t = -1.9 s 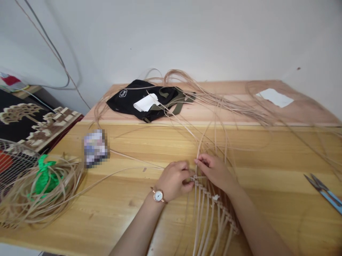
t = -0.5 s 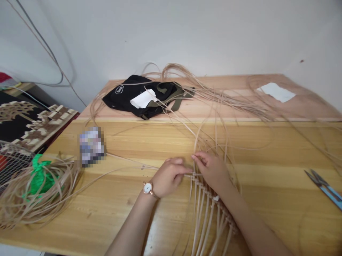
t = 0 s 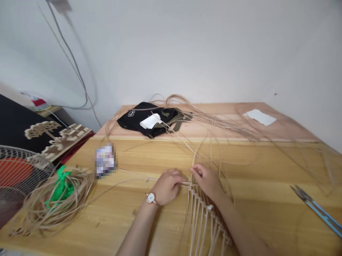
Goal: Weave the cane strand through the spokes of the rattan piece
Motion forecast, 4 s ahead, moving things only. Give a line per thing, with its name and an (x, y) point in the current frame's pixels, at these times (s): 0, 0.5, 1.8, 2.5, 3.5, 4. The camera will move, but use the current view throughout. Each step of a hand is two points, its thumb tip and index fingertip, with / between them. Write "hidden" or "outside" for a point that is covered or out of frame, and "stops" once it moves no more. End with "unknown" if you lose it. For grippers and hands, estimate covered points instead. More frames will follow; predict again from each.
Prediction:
woven rattan piece with long spokes: (204, 208) (203, 205) (203, 201) (204, 201) (206, 212) (204, 213)
cane weaving strand: (193, 161) (193, 162) (206, 192) (207, 192) (209, 196) (204, 197)
left hand: (178, 184)/(190, 183) (186, 190)/(190, 184) (189, 189)/(191, 189) (188, 189)/(192, 188) (198, 188)/(191, 194) (194, 189)/(190, 194)
right hand: (192, 169)/(191, 173) (193, 170)/(192, 176) (196, 216)/(184, 214) (195, 220)/(185, 216) (200, 171)/(195, 173) (212, 191)/(207, 174)

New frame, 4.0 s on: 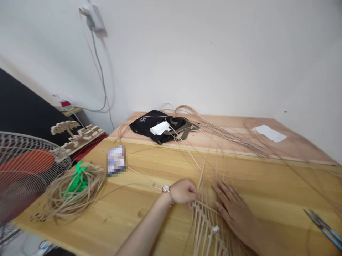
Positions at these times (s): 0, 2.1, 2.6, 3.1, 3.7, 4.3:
woven rattan piece with long spokes: (209, 225) hidden hidden (197, 185) (199, 186) (202, 187)
right hand: (217, 203)/(213, 185) (111, 171)/(118, 159) (111, 170)/(118, 160) (111, 170)/(118, 162) (111, 170)/(119, 158) (111, 169)/(118, 162)

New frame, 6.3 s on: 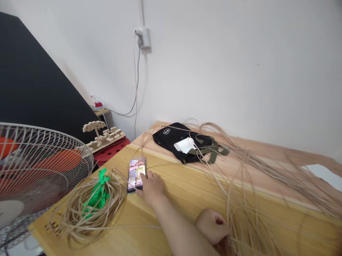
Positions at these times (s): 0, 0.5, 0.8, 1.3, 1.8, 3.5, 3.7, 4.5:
woven rattan piece with long spokes: (245, 245) (245, 245) (245, 244) (244, 244) outside outside outside outside
cane weaving strand: hidden hidden hidden hidden hidden (255, 250) (251, 248) (244, 240)
left hand: (232, 224)/(231, 220) (232, 223)/(231, 220) (231, 223)/(231, 220) (232, 229)/(232, 237) (229, 230)/(229, 237) (241, 245)/(232, 243) (238, 242)/(231, 243) (237, 240)/(231, 240)
right hand: (136, 191)/(141, 174) (136, 191)/(141, 175) (136, 191)/(141, 177) (136, 191)/(142, 172) (236, 199)/(226, 190) unknown

